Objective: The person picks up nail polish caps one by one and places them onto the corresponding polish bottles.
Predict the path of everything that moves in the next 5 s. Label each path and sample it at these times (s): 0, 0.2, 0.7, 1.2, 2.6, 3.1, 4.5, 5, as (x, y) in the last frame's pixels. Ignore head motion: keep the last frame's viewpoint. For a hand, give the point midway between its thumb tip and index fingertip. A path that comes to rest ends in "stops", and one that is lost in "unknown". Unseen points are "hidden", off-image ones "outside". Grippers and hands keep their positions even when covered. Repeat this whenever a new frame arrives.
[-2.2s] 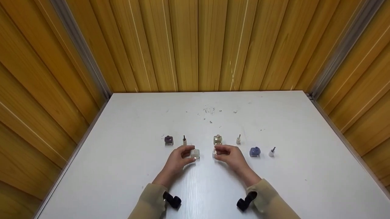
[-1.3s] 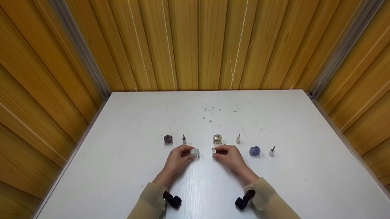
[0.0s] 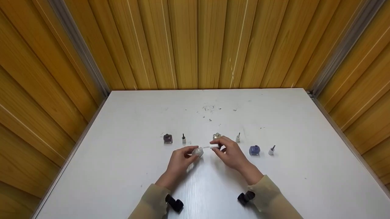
white nail polish bottle: (197, 153) (198, 153) (199, 154) (203, 156) (206, 156) stops
left hand: (202, 153) (203, 154) (204, 155) (207, 157) stops

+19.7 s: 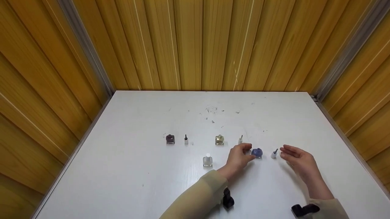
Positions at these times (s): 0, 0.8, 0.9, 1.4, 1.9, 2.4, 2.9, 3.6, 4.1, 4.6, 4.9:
white cap with blue brush: (274, 155) (274, 155) (274, 155) (274, 154) (273, 152) (270, 150) (271, 150) (273, 150) (271, 151) (266, 150) (261, 150)
right hand: (285, 152) (279, 157) (278, 157) (278, 156) (275, 155) (272, 153) (272, 152) (273, 152) (271, 154) (266, 152) (262, 150)

